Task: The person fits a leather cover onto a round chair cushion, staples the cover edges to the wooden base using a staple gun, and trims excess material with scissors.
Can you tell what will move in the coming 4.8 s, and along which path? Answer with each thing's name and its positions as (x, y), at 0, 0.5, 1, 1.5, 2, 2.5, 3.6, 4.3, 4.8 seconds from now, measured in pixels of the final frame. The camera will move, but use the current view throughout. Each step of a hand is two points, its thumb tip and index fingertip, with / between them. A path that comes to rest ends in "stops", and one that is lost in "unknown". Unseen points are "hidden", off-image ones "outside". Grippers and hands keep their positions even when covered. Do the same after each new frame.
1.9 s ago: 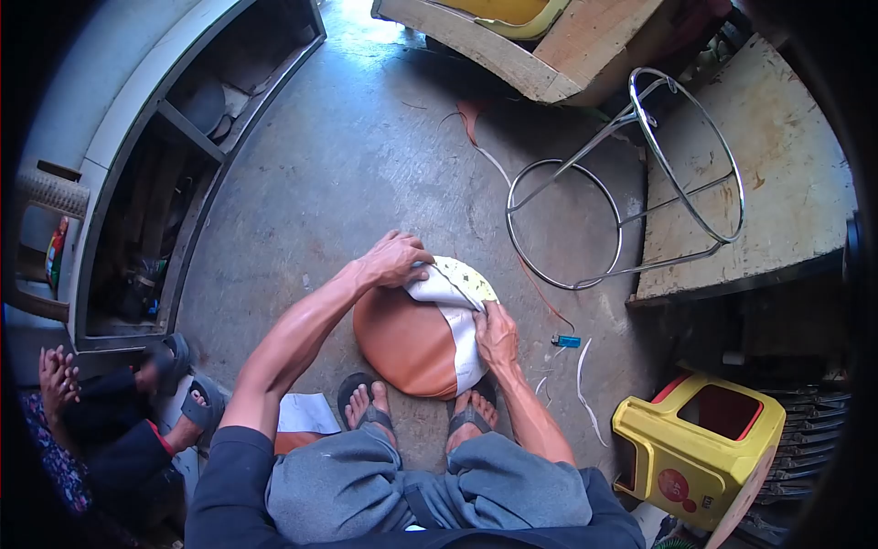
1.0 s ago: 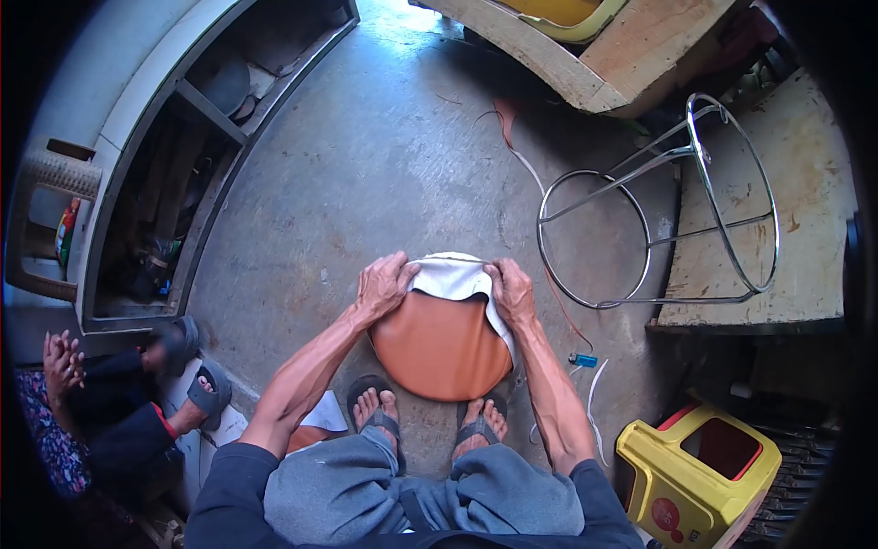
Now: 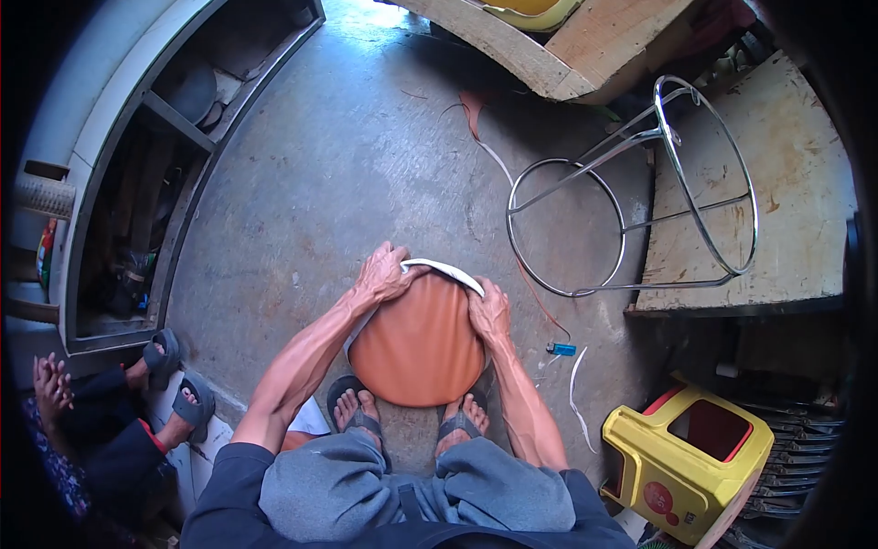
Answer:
round cushion with brown leather cover: (417, 338) (414, 349) (417, 350) (422, 349) (422, 355) (410, 353) (404, 356) (412, 352) (402, 344)
left hand: (429, 269)/(404, 263) (410, 281)/(393, 288) (398, 272)/(390, 288) (400, 267)/(388, 280) (398, 282)/(378, 298) (370, 322)/(346, 296) (405, 308)/(387, 280) (390, 281)/(375, 295) (362, 278)/(376, 296)
right hand: (469, 287)/(475, 278) (467, 296)/(460, 299) (482, 324)/(476, 314) (494, 333)/(494, 332) (475, 314)/(458, 319) (428, 283)/(446, 293) (434, 307)/(460, 281) (474, 293)/(476, 299) (494, 313)/(473, 315)

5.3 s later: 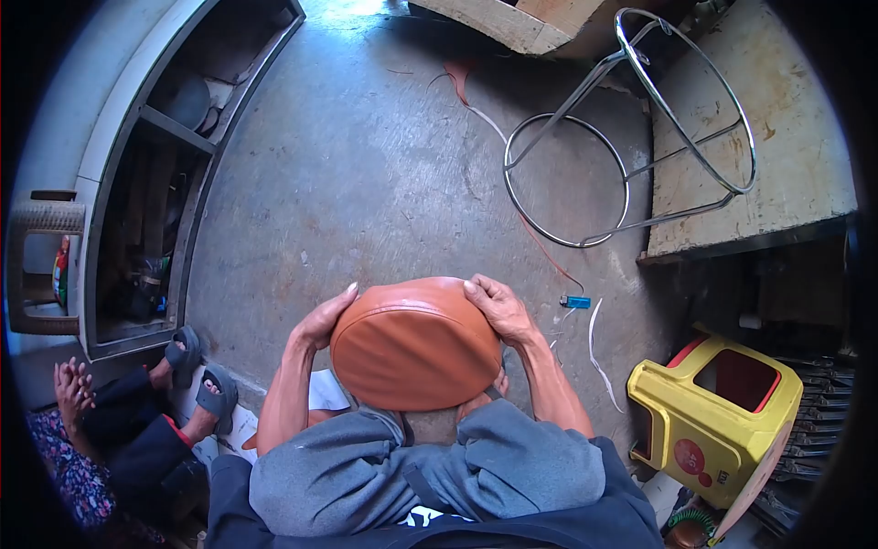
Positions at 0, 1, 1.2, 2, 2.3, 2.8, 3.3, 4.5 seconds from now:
round cushion with brown leather cover: (416, 344) (409, 362) (411, 366) (422, 379) (423, 376) (433, 374) (426, 368) (415, 364)
left hand: (352, 283)/(379, 301) (403, 336)/(399, 315) (415, 364)/(402, 324) (419, 343)/(419, 342) (416, 312)/(421, 335) (444, 342)/(454, 306) (433, 302)/(437, 293) (415, 334)/(415, 291)
right hand: (466, 280)/(461, 299) (461, 345)/(455, 316) (462, 362)/(473, 333) (473, 370)/(453, 364) (473, 343)/(449, 344) (460, 315)/(455, 325) (443, 306)/(441, 290) (450, 353)/(473, 310)

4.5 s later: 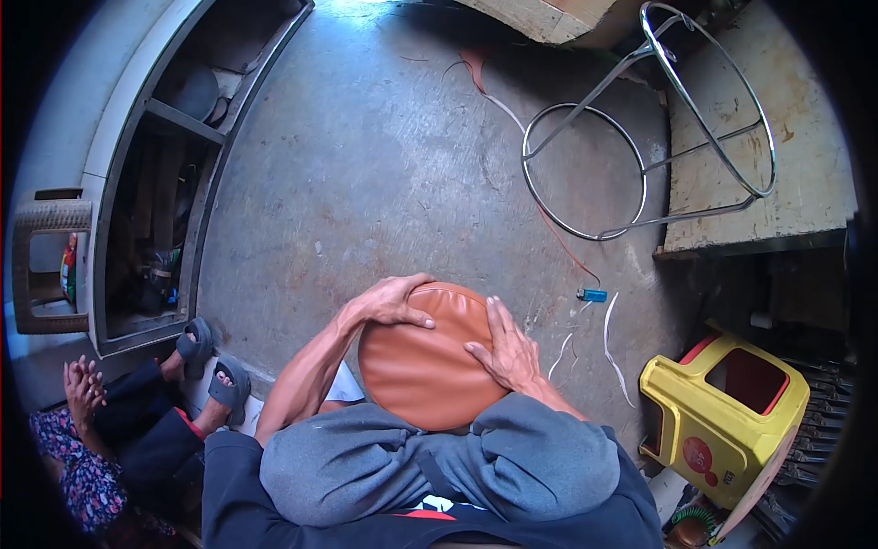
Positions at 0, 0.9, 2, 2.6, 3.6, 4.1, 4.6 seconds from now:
round cushion with brown leather cover: (432, 357) (436, 360) (470, 315) (476, 329) (446, 401) (434, 404) (420, 408)
left hand: (433, 327)/(432, 283) (441, 303)/(440, 293) (416, 296)/(405, 274) (424, 324)/(416, 311) (335, 301)/(355, 333) (325, 287)/(351, 308) (302, 289)/(339, 299)
right hand: (467, 346)/(491, 302) (440, 312)/(459, 274) (369, 290)/(382, 247) (537, 314)/(550, 312) (594, 306)/(538, 323) (562, 304)/(547, 328) (378, 501)/(346, 437)

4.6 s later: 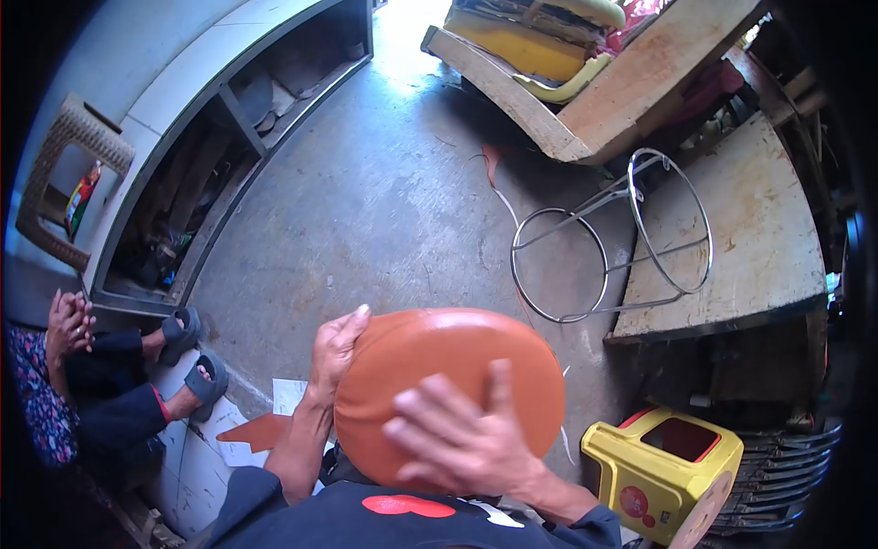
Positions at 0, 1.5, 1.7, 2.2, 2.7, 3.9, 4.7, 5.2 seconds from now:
round cushion with brown leather cover: (449, 398) (418, 434) (419, 435) (421, 443) (420, 457) (391, 429) (415, 447) (416, 440)
left hand: (363, 306)/(388, 320) (390, 441)/(367, 379) (417, 443)/(409, 382) (434, 412)/(398, 400) (450, 420)/(428, 436) (289, 401)/(326, 404) (369, 357)/(407, 380) (367, 369)/(400, 390)
right hand: (413, 463)/(408, 406) (438, 447)/(471, 383) (437, 442)/(473, 392) (467, 399)/(446, 398) (444, 419)/(435, 443) (310, 481)/(288, 436) (483, 403)/(478, 354) (477, 427)/(520, 378)

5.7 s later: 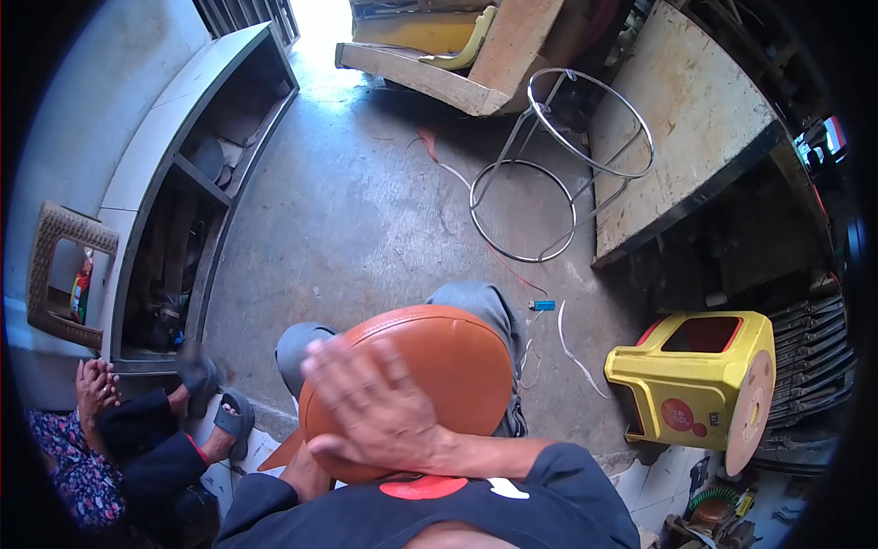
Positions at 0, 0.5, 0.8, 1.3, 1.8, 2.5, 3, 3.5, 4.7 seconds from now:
round cushion with brown leather cover: (409, 391) (396, 383) (401, 380) (410, 363) (375, 317) (484, 311) (591, 374) (671, 386) (697, 405)
blue pneumatic staple gun: hidden hidden hidden hidden hidden hidden hidden (739, 454) (688, 470)
yellow plastic stool: (686, 377) (686, 377) (686, 377) (686, 377) (686, 377) (686, 377) (686, 377) (712, 305) (689, 293)
round plywood disc with holes: (750, 412) (750, 412) (750, 412) (750, 412) (750, 412) (750, 412) (750, 412) (734, 321) (757, 303)
left hand: (313, 356)/(344, 364) (291, 389)/(321, 397) (281, 396)/(311, 407) (293, 458)/(348, 464) (310, 303)/(352, 320) (483, 318)/(499, 324) (621, 403)/(613, 405) (686, 396)/(680, 401) (703, 401)/(692, 407)
right hand: (314, 441)/(318, 361) (429, 364)/(474, 307) (474, 361)/(507, 336) (495, 231)/(436, 211) (401, 405)/(376, 274) (596, 309)/(537, 253) (699, 473)/(691, 470) (694, 387)/(689, 383) (679, 477)/(694, 465)

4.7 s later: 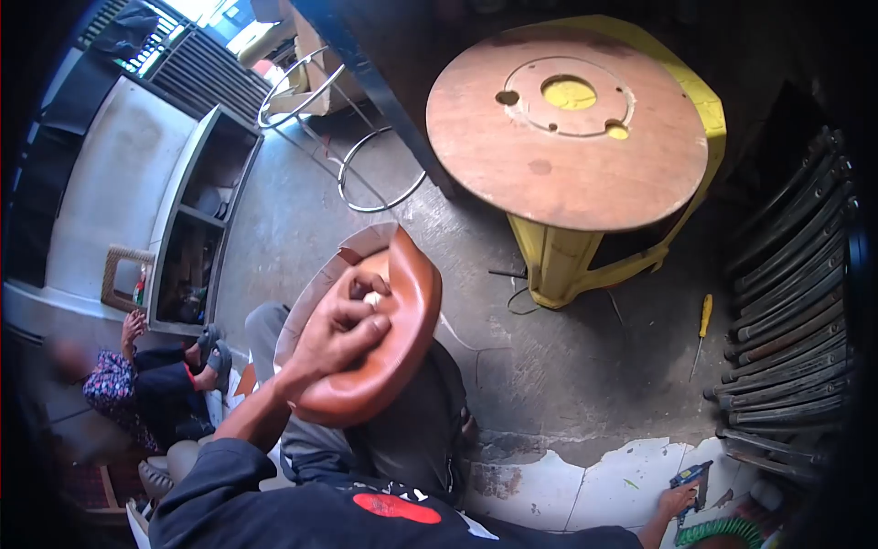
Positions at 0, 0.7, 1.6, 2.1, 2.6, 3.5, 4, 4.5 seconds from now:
round cushion with brown leather cover: (359, 325) (326, 314) (324, 317) (301, 346) (217, 343) (295, 386) (295, 409) (282, 409)
blue pneumatic staple gun: (690, 484) (499, 426) (536, 435) (481, 488) stops
left hand: (388, 325)/(380, 334) (370, 353)/(370, 347) (360, 368)/(372, 348) (293, 360)/(297, 365) (213, 350)/(238, 316) (288, 313)/(318, 337) (309, 348)/(322, 381) (272, 337)/(290, 344)
right hand: (677, 493)/(703, 477) (470, 443)/(491, 420) (503, 455)/(530, 428) (515, 420)/(544, 408) (212, 447)/(272, 353) (308, 412)/(369, 377) (276, 352)/(299, 371) (278, 376)/(299, 400)

